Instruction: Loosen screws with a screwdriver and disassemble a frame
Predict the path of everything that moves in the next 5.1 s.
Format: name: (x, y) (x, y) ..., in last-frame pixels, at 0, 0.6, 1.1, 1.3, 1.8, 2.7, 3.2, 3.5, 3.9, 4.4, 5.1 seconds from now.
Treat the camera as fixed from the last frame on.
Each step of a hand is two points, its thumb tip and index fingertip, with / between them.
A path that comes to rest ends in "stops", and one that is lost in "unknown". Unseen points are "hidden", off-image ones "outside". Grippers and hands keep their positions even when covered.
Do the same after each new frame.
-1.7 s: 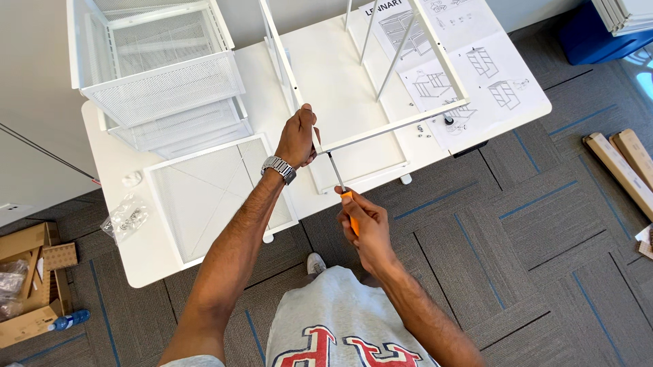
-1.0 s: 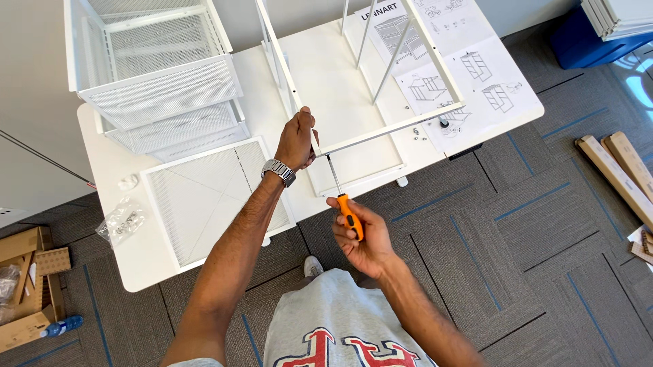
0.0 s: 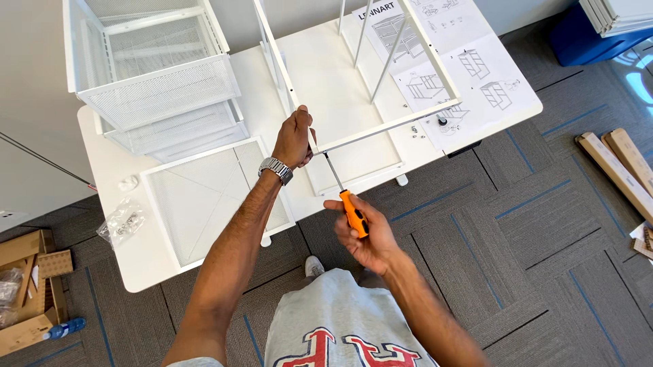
right hand: (355, 197)/(327, 204) (343, 203)/(341, 200) (354, 198)/(329, 202) (347, 200)/(330, 203) (352, 204)/(327, 202) (360, 191)/(328, 196) (331, 207)/(337, 193) (343, 204)/(324, 202) (345, 202)/(353, 188) (339, 205)/(337, 207) (343, 205)/(349, 189)

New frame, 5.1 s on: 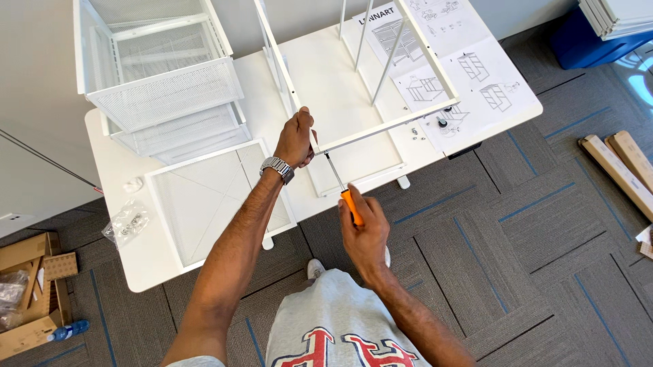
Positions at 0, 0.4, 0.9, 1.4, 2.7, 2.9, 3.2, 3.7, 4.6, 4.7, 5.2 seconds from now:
right hand: (344, 203)/(350, 187) (350, 200)/(331, 205) (361, 192)/(346, 196) (339, 203)/(342, 201) (346, 203)/(346, 197) (353, 203)/(334, 204) (347, 201)/(349, 202) (351, 198)/(334, 203) (347, 200)/(341, 206) (348, 198)/(349, 202) (353, 200)/(336, 204)

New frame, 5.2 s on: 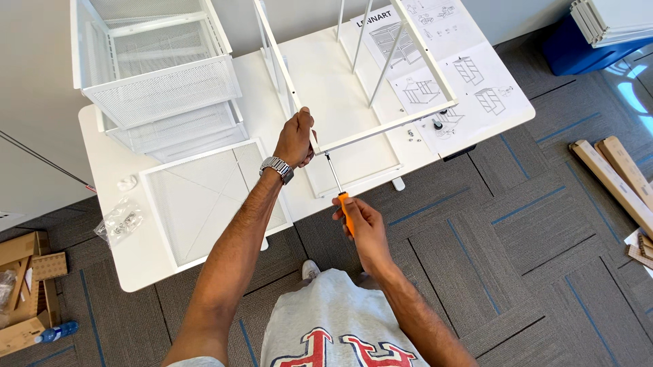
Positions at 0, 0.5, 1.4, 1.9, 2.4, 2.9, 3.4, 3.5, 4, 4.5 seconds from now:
orange-handled screwdriver: (343, 196) (341, 199) (341, 199) (345, 202) (412, 170) (434, 129) (432, 132) (432, 129) (436, 117) (425, 149)
white metal drawer frame: (346, 79) (346, 80) (346, 80) (344, 80) (344, 75) (352, 76) stops
small metal screw: (328, 157) (329, 159) (328, 160) (331, 162) (403, 138) (420, 110) (417, 123) (417, 121) hidden hidden
right hand: (351, 199)/(334, 202) (337, 205)/(340, 202) (337, 206)/(340, 203) (341, 209)/(344, 206) (407, 174)/(412, 173) (435, 133)/(435, 133) (434, 134)/(434, 133) (433, 131)/(434, 131) (438, 120)/(438, 119) (428, 148)/(424, 156)

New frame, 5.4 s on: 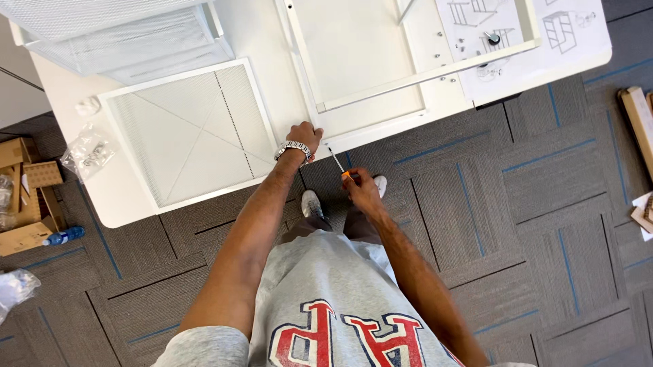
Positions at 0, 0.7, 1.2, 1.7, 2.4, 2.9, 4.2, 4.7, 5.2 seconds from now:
orange-handled screwdriver: (345, 174) (347, 177) (345, 176) (340, 183) (337, 185) (338, 185) stops
white metal drawer frame: (372, 41) (378, 56) (370, 59) (370, 61) (371, 64) stops
small metal screw: (326, 145) (332, 148) (330, 149) (331, 156) stops
left hand: (326, 131)/(316, 143) (331, 140)/(320, 149) (330, 139)/(317, 150) (332, 150)/(318, 162) (331, 151)/(318, 163) (313, 109)/(300, 87) (319, 130)/(326, 125) (315, 133)/(322, 130) (316, 129)/(325, 125)
right hand: (343, 175)/(345, 174) (345, 177)/(345, 176) (343, 177)/(349, 175) (342, 179)/(331, 190) (339, 182)/(334, 194) (338, 183)/(330, 192) (341, 183)/(333, 191) (339, 186)/(339, 192) (342, 188)/(334, 189)

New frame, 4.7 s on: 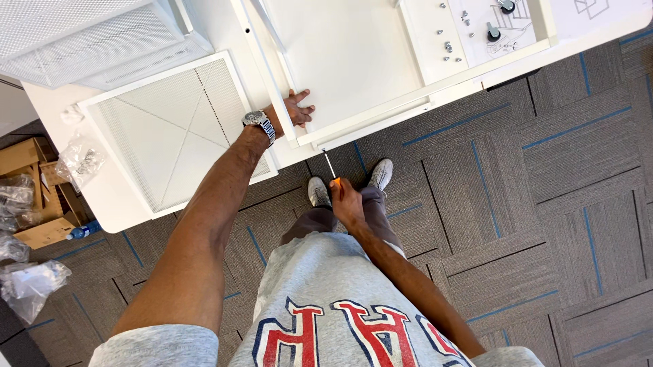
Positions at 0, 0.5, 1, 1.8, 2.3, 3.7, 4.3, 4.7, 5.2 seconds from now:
white metal drawer frame: (364, 51) (362, 47) (362, 46) (350, 41) (347, 39) (358, 49) (362, 46) (363, 46) (360, 42)
left hand: (308, 122)/(315, 118) (308, 118)/(317, 113) (290, 90)/(311, 94) (286, 82)/(276, 81) (296, 94)/(277, 101) (302, 100)/(297, 110) (303, 99)/(298, 110) (302, 109)/(298, 118) (302, 107)/(297, 115)
right hand: (332, 180)/(334, 185) (334, 182)/(327, 183) (342, 180)/(346, 173) (328, 172)/(322, 177) (332, 171)/(323, 178) (330, 181)/(325, 183) stops

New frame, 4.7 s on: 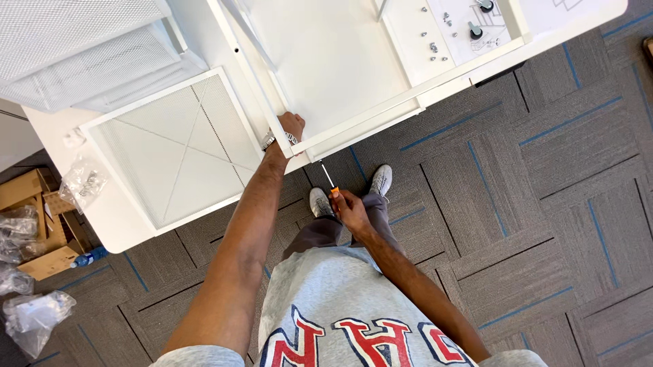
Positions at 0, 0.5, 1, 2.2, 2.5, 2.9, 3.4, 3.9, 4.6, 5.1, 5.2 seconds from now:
right hand: (334, 191)/(328, 195) (338, 185)/(328, 193) (332, 190)/(338, 182) (329, 196)/(331, 190) (339, 182)/(326, 193) (332, 191)/(337, 183) (329, 192)/(328, 188) (331, 193)/(329, 190) (329, 192)/(330, 187) stops

